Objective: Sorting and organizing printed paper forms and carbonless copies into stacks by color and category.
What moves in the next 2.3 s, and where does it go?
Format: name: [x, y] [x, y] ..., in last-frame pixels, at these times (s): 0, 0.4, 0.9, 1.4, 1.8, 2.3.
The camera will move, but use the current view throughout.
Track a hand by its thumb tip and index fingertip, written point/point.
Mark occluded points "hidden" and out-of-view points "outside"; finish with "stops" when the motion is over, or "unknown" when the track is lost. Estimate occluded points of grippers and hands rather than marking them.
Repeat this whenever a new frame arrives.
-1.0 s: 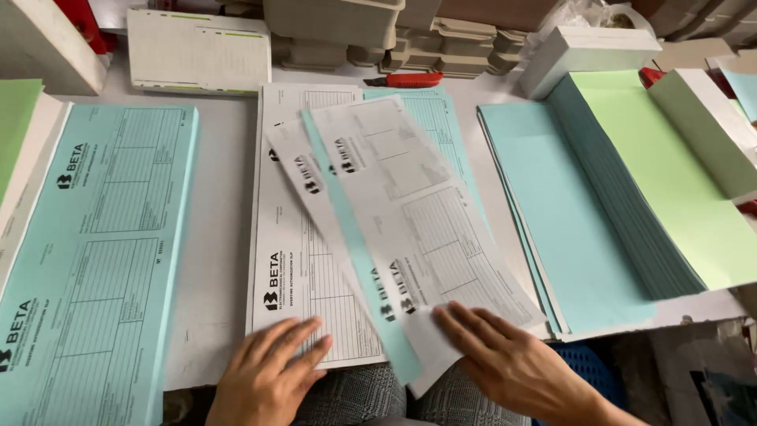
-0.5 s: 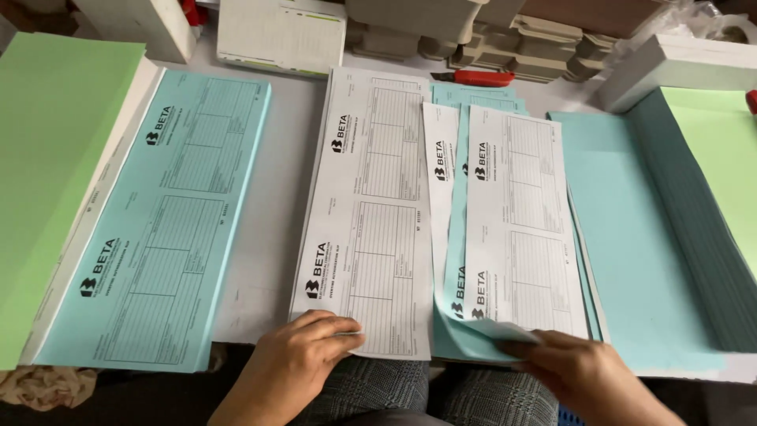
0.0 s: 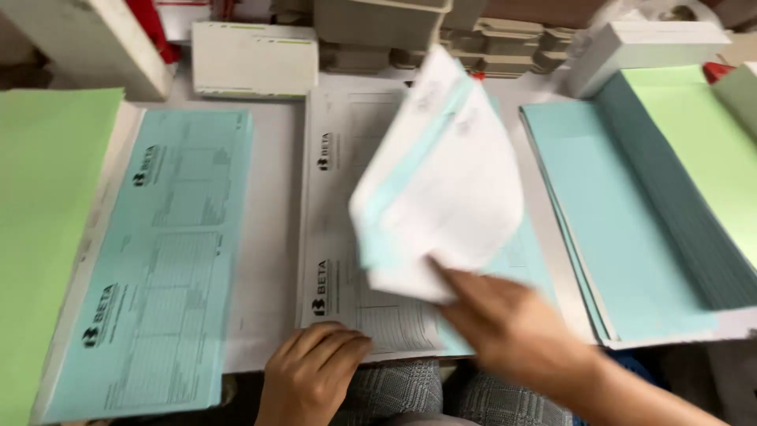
bunch of white and blue printed forms: [440, 183] [413, 218] [496, 233] [501, 239] [573, 179] [401, 213]
left hand: [361, 350]/[362, 341] [384, 366]/[370, 329] [366, 380]/[365, 357] [365, 355]/[369, 343] [366, 349]/[380, 338] [386, 372]/[373, 336]
right hand: [447, 320]/[445, 269] [464, 357]/[455, 323] [525, 374]/[520, 366] [556, 342]/[564, 343] [611, 234]/[599, 200] [444, 348]/[437, 343]

